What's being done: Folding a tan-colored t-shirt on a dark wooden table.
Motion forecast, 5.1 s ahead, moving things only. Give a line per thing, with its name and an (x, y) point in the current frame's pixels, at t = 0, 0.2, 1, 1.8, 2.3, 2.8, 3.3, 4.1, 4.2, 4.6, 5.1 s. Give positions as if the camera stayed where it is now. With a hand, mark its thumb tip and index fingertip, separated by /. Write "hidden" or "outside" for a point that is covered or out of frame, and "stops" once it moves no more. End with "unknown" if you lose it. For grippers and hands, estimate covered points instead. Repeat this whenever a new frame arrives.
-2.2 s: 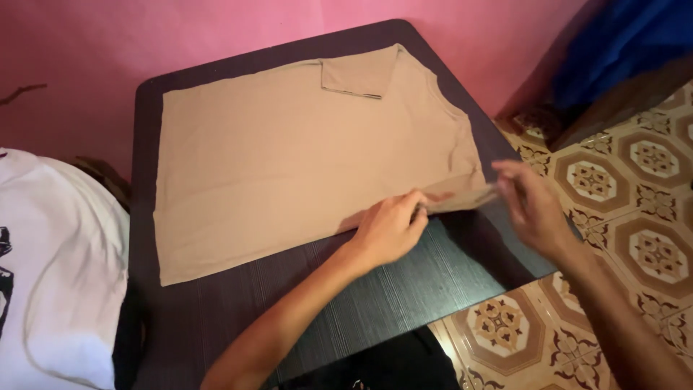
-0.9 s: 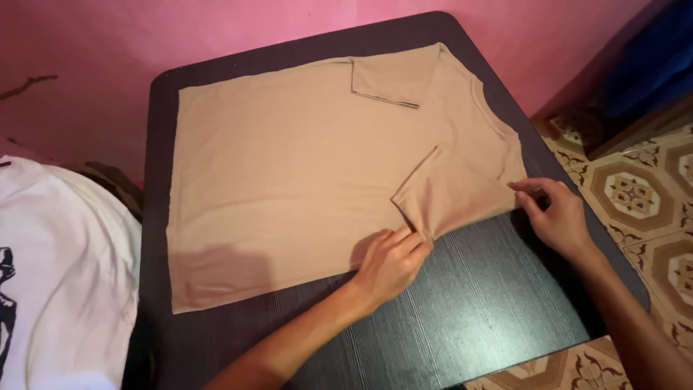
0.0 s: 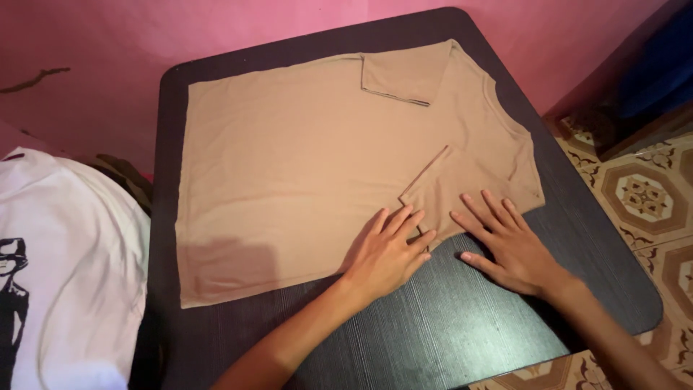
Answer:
tan t-shirt: (346, 168) (345, 168) (349, 170) (351, 172) (349, 173) (352, 173) (350, 173) (354, 204) stops
left hand: (430, 253)/(434, 231) (433, 251)/(429, 236) (436, 253)/(443, 242) (415, 238)/(436, 222) (418, 244)/(418, 211) (445, 264)/(451, 223) (452, 295)/(450, 233) (349, 251)/(327, 207) (333, 253)/(306, 209) (248, 281)/(205, 247) (247, 327)/(194, 290)
right hand: (462, 256)/(456, 218) (463, 249)/(455, 217) (545, 215)/(532, 203) (483, 236)/(481, 221) (482, 235)/(480, 230) (482, 224)/(478, 217) (469, 217)/(467, 181) (432, 216)/(440, 174) (431, 218)/(441, 173) (433, 222)/(458, 173) (444, 262)/(468, 207)

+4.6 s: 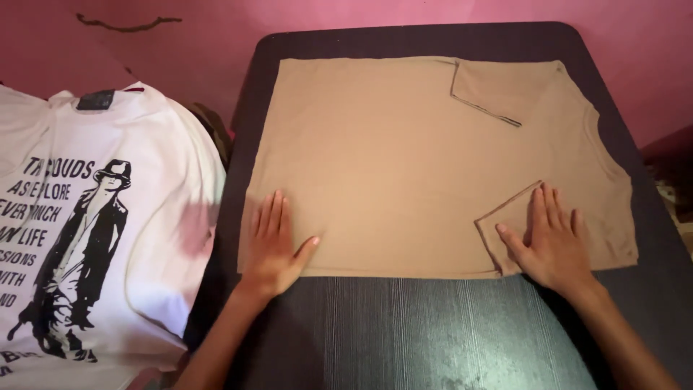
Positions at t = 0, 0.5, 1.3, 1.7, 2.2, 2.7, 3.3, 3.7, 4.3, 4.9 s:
left hand: (313, 240)/(283, 199) (308, 280)/(271, 233) (418, 137)/(397, 100) (312, 122)/(285, 98) (376, 168)/(357, 129) (302, 149)/(279, 120) (392, 202)/(372, 161) (300, 210)/(276, 171) (388, 254)/(367, 204) (312, 272)/(281, 225)
right hand: (503, 232)/(542, 189) (507, 273)/(545, 225) (486, 164)/(516, 134) (484, 165)/(513, 136) (483, 166)/(512, 136) (483, 165)/(513, 136) (484, 163)/(513, 132) (484, 164)/(514, 132) (493, 237)/(500, 201) (549, 246)/(577, 213)

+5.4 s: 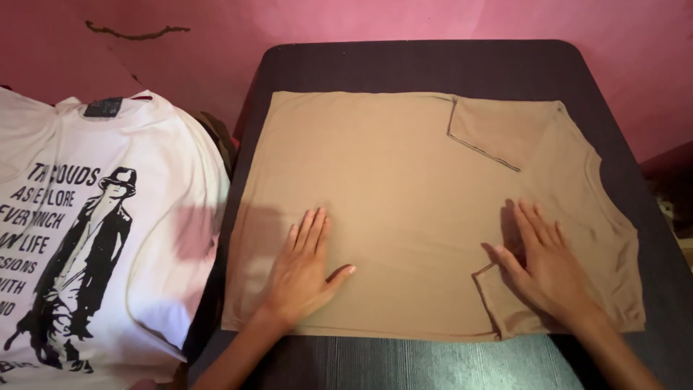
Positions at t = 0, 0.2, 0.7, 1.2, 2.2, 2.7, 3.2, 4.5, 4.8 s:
tan t-shirt: (428, 209) (428, 209) (428, 209) (428, 209) (427, 207) (428, 189) (431, 177) (439, 225) (443, 211)
left hand: (352, 267)/(323, 217) (351, 267)/(323, 215) (351, 272)/(325, 221) (341, 230)/(329, 207) (305, 117)/(308, 105) (286, 97)/(292, 95) (283, 85)/(284, 83) (267, 186)/(265, 182) (334, 161)/(327, 159)
right hand: (498, 249)/(515, 205) (495, 253)/(512, 211) (496, 260)/(513, 217) (504, 232)/(507, 218) (527, 127)/(522, 119) (530, 112)/(529, 114) (548, 113)/(540, 108) (551, 191)/(552, 170) (561, 161)/(567, 141)

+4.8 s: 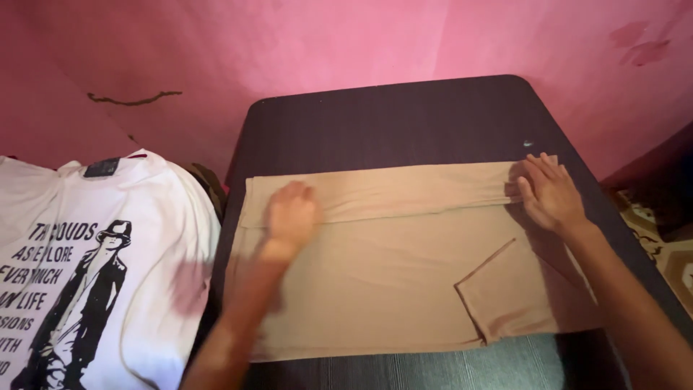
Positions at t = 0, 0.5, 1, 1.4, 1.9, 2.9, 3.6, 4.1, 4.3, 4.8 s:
left hand: (311, 199)/(305, 198) (348, 199)/(334, 174) (290, 198)/(271, 177) (321, 189)/(304, 166) (391, 212)/(373, 177) (359, 194)/(337, 169) (301, 189)/(270, 172) (375, 210)/(356, 182) (336, 199)/(312, 178) (308, 193)/(279, 177)
right hand: (523, 181)/(527, 162) (509, 192)/(530, 170) (517, 193)/(534, 173) (476, 198)/(480, 186) (434, 206)/(446, 176) (435, 199)/(442, 173) (484, 182)/(495, 179) (434, 202)/(437, 180) (467, 190)/(477, 175) (485, 185)/(495, 187)

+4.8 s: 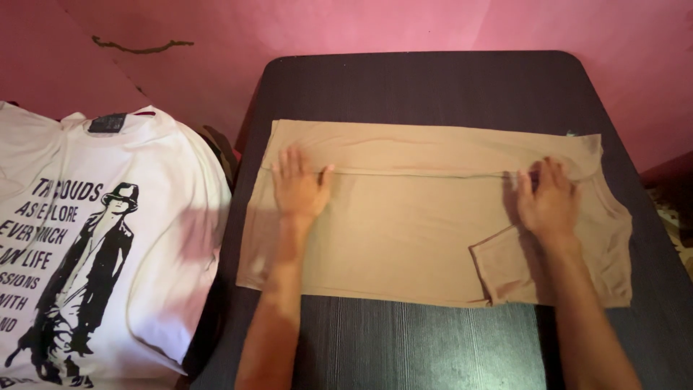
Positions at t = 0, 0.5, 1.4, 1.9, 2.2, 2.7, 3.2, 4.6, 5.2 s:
left hand: (330, 168)/(300, 149) (395, 193)/(372, 153) (365, 178)/(324, 149) (465, 185)/(441, 147) (413, 172)/(386, 146) (336, 163)/(310, 144) (372, 181)/(363, 153) (327, 175)/(304, 149) (358, 157)/(335, 134)
right hand: (522, 173)/(533, 176) (465, 186)/(475, 162) (517, 179)/(545, 164) (515, 177)/(541, 163) (515, 177)/(540, 164) (512, 176)/(536, 164) (467, 189)/(480, 161) (518, 171)/(533, 146) (520, 160)/(534, 131)

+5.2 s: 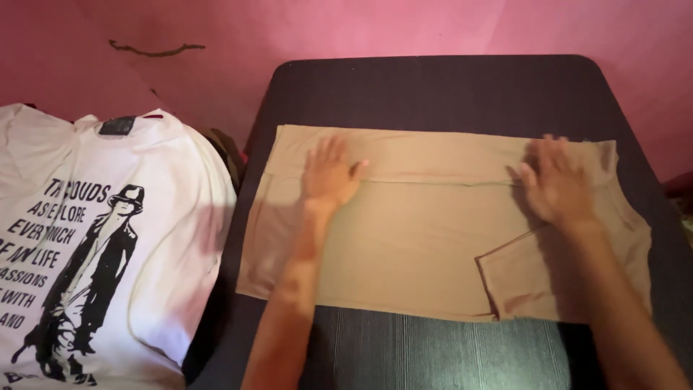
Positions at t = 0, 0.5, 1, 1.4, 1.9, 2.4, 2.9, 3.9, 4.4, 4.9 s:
tan t-shirt: (441, 219) (441, 219) (441, 219) (441, 219) (441, 219) (440, 219) (441, 210) (438, 192) (439, 191) (438, 186)
left hand: (363, 163)/(341, 140) (380, 170)/(372, 140) (323, 159)/(296, 133) (322, 158)/(295, 135) (285, 282)/(284, 275) (255, 302)/(262, 284) (252, 247)/(248, 245) (275, 178)/(274, 178) (279, 170)/(264, 168) (370, 188)/(371, 176)
right hand: (526, 169)/(541, 140) (490, 173)/(503, 149) (553, 171)/(587, 153) (561, 168)/(579, 159) (574, 324)/(578, 299) (597, 318)/(599, 303) (615, 300)/(617, 290) (585, 214)/(592, 213) (581, 212)/(592, 211) (492, 207)/(508, 198)

